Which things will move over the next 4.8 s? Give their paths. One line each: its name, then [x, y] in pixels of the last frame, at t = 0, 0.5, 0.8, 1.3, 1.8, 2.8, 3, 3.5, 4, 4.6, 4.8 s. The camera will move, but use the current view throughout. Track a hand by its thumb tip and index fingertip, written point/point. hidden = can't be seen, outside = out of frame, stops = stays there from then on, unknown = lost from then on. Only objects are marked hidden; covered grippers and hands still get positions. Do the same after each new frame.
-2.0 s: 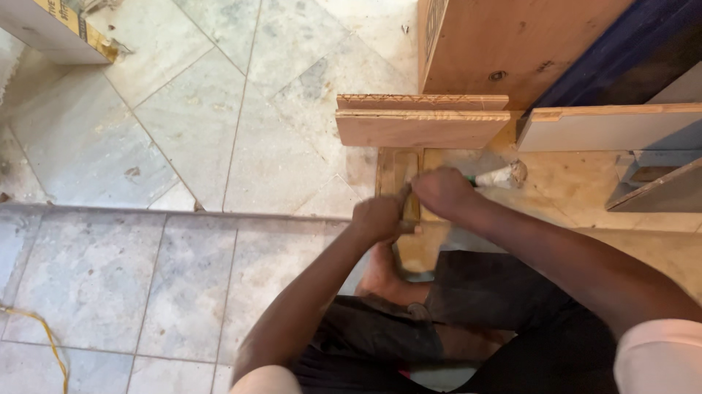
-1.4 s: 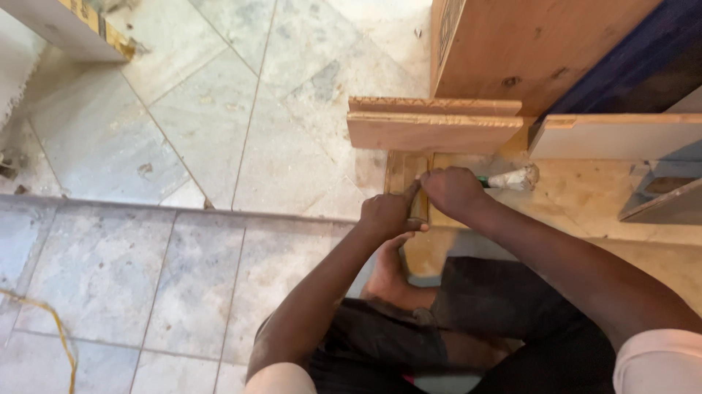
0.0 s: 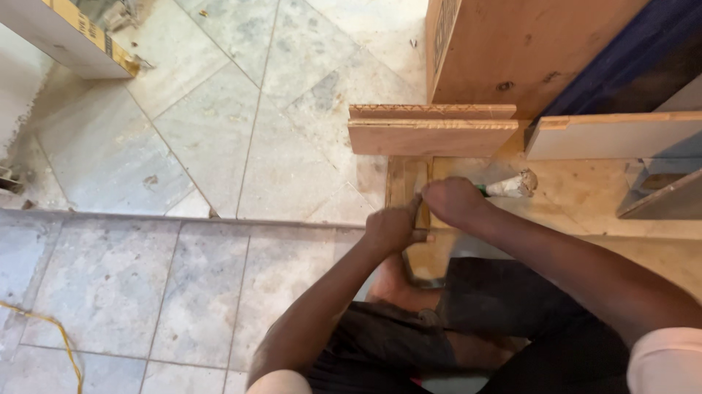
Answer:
chisel with green and white handle: [482, 190] [533, 179] [501, 226] [520, 239] [526, 246] [518, 236] [519, 231] [507, 231] [506, 229] [500, 216] [502, 219]
rectangular sharpening stone: [415, 186] [415, 186] [420, 189] [427, 190] [427, 191] [423, 189] [422, 192] [363, 189] [395, 188] [421, 190] [422, 188]
left hand: [429, 248]/[418, 198] [431, 208]/[406, 155] [446, 227]/[410, 185] [448, 224]/[412, 189] [450, 225]/[409, 190] [449, 225]/[408, 195] [444, 226]/[409, 204] [355, 202]/[366, 214] [403, 213]/[378, 211] [446, 223]/[414, 209] [445, 224]/[412, 206]
right hand: [436, 207]/[438, 207] [457, 162]/[465, 164] [511, 178]/[488, 196] [538, 185]/[514, 209] [554, 185]/[536, 214] [534, 178]/[507, 199] [535, 170]/[510, 188] [520, 171]/[499, 187] [513, 170]/[495, 187] [467, 191]/[465, 204] [455, 199]/[461, 206]

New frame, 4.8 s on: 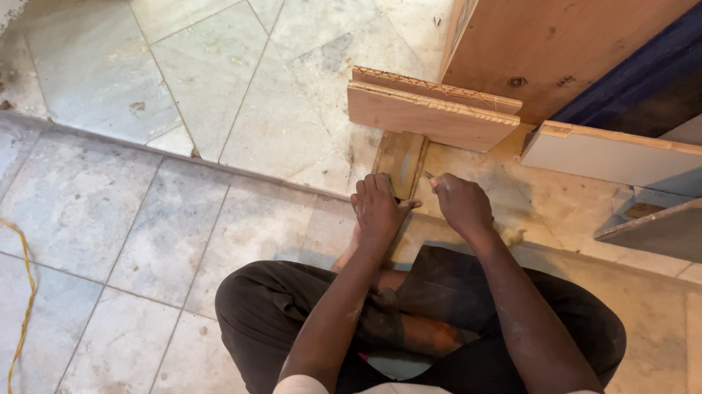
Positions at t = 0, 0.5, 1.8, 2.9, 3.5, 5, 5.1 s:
chisel with green and white handle: [474, 210] [476, 191] [469, 188] [468, 173] [468, 182] hidden hidden
left hand: [418, 205]/[389, 181] [410, 239]/[406, 184] [396, 223]/[407, 177] [402, 215]/[405, 172] [402, 221]/[405, 171] [392, 211]/[393, 171] [404, 220]/[409, 183]
right hand: [433, 181]/[438, 191] [421, 189]/[430, 191] [422, 190]/[424, 186] [420, 180]/[422, 179] [417, 183]/[422, 182] [408, 209]/[409, 208] unknown

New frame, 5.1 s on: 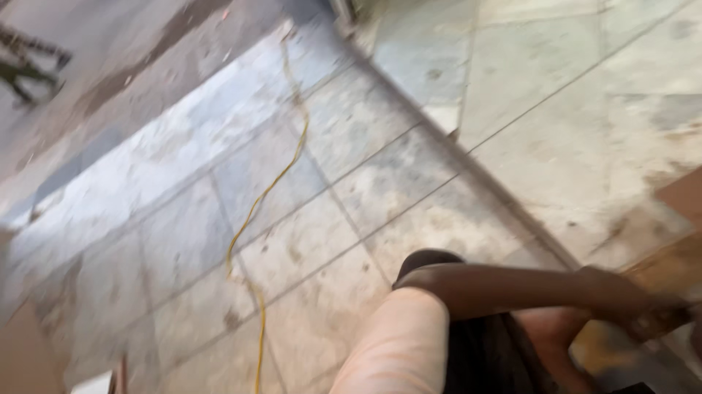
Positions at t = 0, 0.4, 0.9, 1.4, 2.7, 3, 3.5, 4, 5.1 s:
left hand: [640, 341]/[682, 308] [651, 365]/[671, 341] [669, 360]/outside [672, 365]/outside [657, 355]/outside [667, 367]/outside [671, 360]/outside outside [677, 305]/[677, 281]

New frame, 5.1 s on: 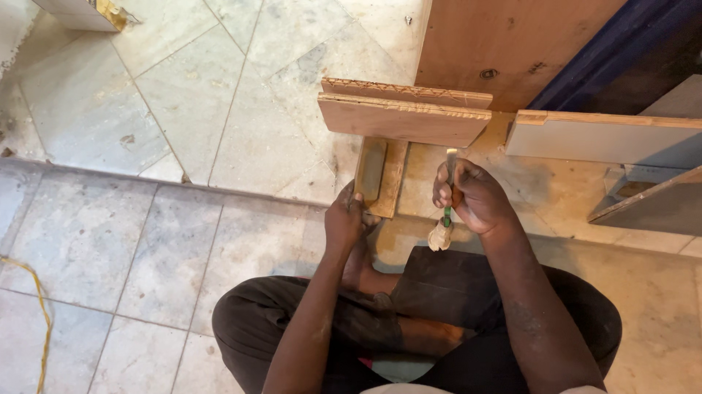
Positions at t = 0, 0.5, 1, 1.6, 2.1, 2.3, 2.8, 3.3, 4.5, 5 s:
chisel with green and white handle: [448, 208] [440, 205] [436, 214] [453, 185] [451, 174] [445, 176] [448, 171] [449, 159] [450, 172] [450, 171]
rectangular sharpening stone: [372, 170] [378, 172] [382, 169] [387, 163] stops
left hand: [359, 196]/[353, 181] [378, 207]/[357, 179] [383, 199]/[364, 176] [399, 231]/[382, 185] [406, 238]/[392, 199] [406, 234]/[384, 186] [395, 213]/[387, 165] [395, 192]/[388, 157] [388, 215]/[391, 175] [382, 215]/[390, 170]
right hand: [459, 171]/[448, 180] [446, 168]/[439, 183] [418, 186]/[410, 187] [406, 187]/[411, 185] [410, 183]/[406, 181] [405, 185]/[407, 184] [403, 178]/[411, 177] [402, 164]/[410, 166] [403, 183]/[409, 182] [403, 180]/[408, 178]

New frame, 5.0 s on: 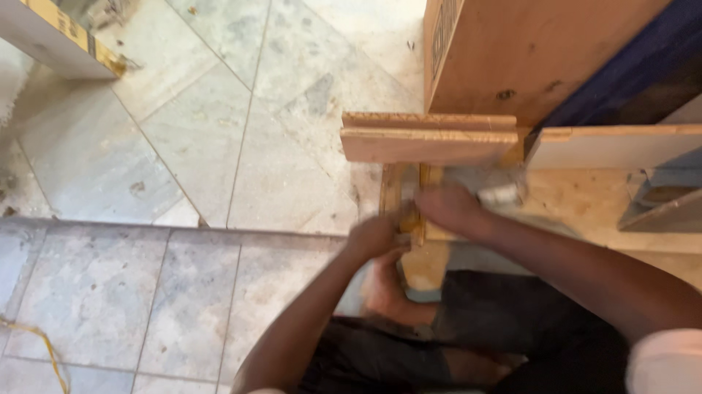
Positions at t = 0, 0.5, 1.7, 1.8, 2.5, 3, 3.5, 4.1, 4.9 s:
chisel with green and white handle: [476, 198] [476, 190] [488, 211] [480, 191] [478, 195] [474, 187] [485, 215] [473, 191] [484, 219]
left hand: [411, 250]/[413, 202] [415, 241]/[414, 200] [423, 257]/[421, 208] [423, 243]/[418, 195] [416, 243]/[411, 213] [417, 230]/[412, 194] [416, 255]/[418, 211] [421, 234]/[415, 194] [417, 255]/[419, 217]

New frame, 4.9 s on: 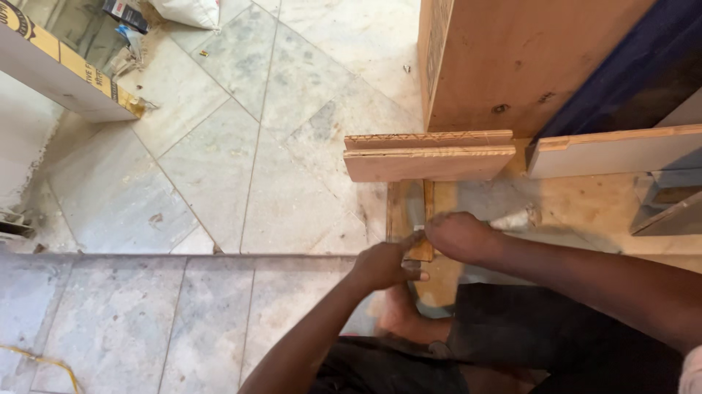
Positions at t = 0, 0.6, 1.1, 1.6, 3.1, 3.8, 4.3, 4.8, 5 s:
chisel with green and white handle: [486, 224] [474, 196] [486, 222] [473, 195] [475, 186] [474, 343] [496, 359] [481, 348] [482, 345]
left hand: [422, 263]/[422, 226] [423, 246]/[417, 202] [426, 261]/[422, 219] [425, 239]/[411, 203] [428, 226]/[417, 188] [459, 326]/[439, 290] [469, 315]/[467, 309] [481, 324]/[475, 313] [478, 317]/[473, 309]
right hand: [432, 225]/[436, 223] [431, 211]/[437, 211] [433, 224]/[438, 225] [430, 207]/[435, 207] [432, 193]/[436, 193] [465, 280]/[450, 302] [475, 287]/[452, 306] [490, 296]/[442, 304] [490, 299]/[448, 308]

